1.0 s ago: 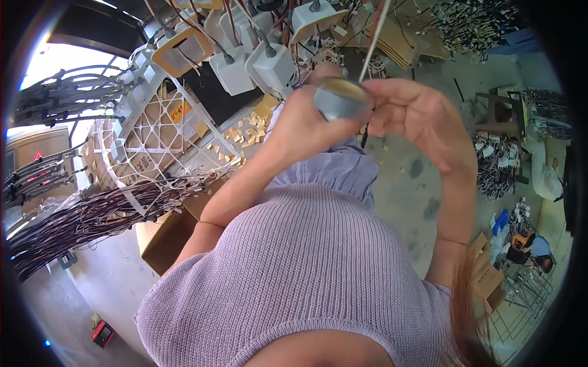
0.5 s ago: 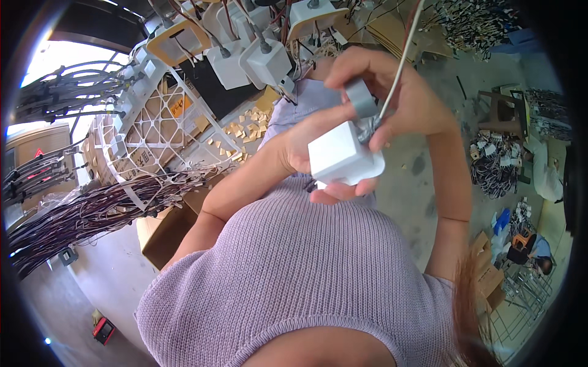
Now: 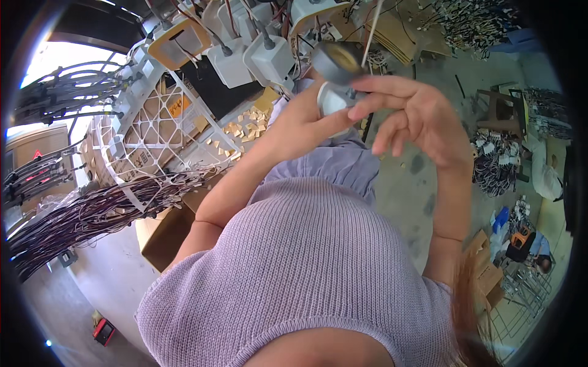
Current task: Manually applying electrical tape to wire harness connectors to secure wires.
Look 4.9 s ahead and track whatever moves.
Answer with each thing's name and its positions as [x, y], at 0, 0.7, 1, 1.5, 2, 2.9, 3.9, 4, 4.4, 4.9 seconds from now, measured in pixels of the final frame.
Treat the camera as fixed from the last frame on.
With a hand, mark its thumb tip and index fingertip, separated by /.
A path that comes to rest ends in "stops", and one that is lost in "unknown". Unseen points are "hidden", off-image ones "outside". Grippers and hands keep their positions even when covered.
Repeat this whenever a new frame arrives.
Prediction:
gray electrical tape roll: [337, 62] [330, 83] [372, 103] [351, 129] hidden hidden hidden hidden [429, 98] [417, 104]
white connector box with wire: [336, 101] [323, 112] [332, 140] [298, 169] [149, 79] hidden hidden hidden hidden hidden
white connector box with wire: hidden hidden hidden hidden hidden hidden [377, 125] [368, 122] [405, 187] [376, 102]
bundle of wire harnesses with white connectors: [250, 33] [250, 33] [250, 33] [250, 33] [250, 33] outside [264, 35] stops
left hand: [358, 119]/[357, 100] [348, 110]/[349, 103] [350, 109]/[355, 120] [326, 138]/[330, 151] [178, 105]/[175, 91] [206, 24]/[202, 4] [390, 142]/[384, 94] [389, 143]/[395, 111] [410, 179]/[449, 152] [385, 125]/[393, 83]
right hand: [393, 105]/[369, 93] [365, 122]/[361, 90] [364, 127]/[353, 87] [327, 149]/[334, 128] [407, 37]/[394, 38] [312, 44]/[304, 35] [423, 122]/[401, 107] [412, 111]/[393, 99] [436, 80]/[429, 86] [405, 124]/[416, 83]

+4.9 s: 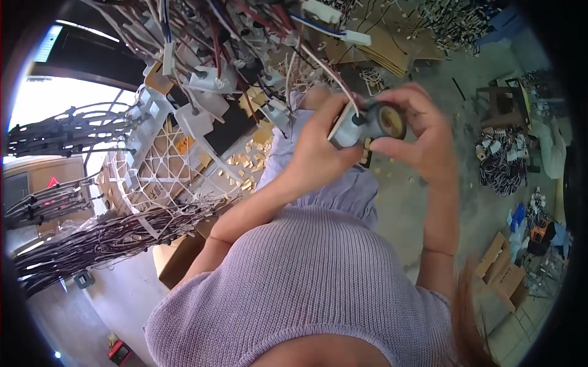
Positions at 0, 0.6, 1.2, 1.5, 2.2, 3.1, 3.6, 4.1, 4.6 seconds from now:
gray electrical tape roll: [387, 121] [367, 142] [311, 126] [333, 135] [329, 132] [312, 117] [343, 122] [327, 126] [308, 134]
white connector box with wire: [347, 127] [338, 125] [331, 185] [327, 193] [318, 127] [300, 130] [306, 169] [315, 186] [309, 191]
left hand: [360, 147]/[361, 105] [349, 142]/[346, 100] [303, 183]/[361, 213] [298, 191]/[346, 228] [335, 142]/[328, 119] [323, 134]/[319, 134] [308, 134]/[335, 169] [326, 166]/[344, 166] [309, 156]/[324, 163]
right hand: [376, 144]/[384, 100] [370, 171]/[354, 106] [350, 159]/[301, 100] [357, 167]/[313, 149] [335, 148]/[328, 131] [334, 132]/[325, 97] [330, 143]/[318, 125] [314, 144]/[304, 122] [294, 158]/[292, 125]

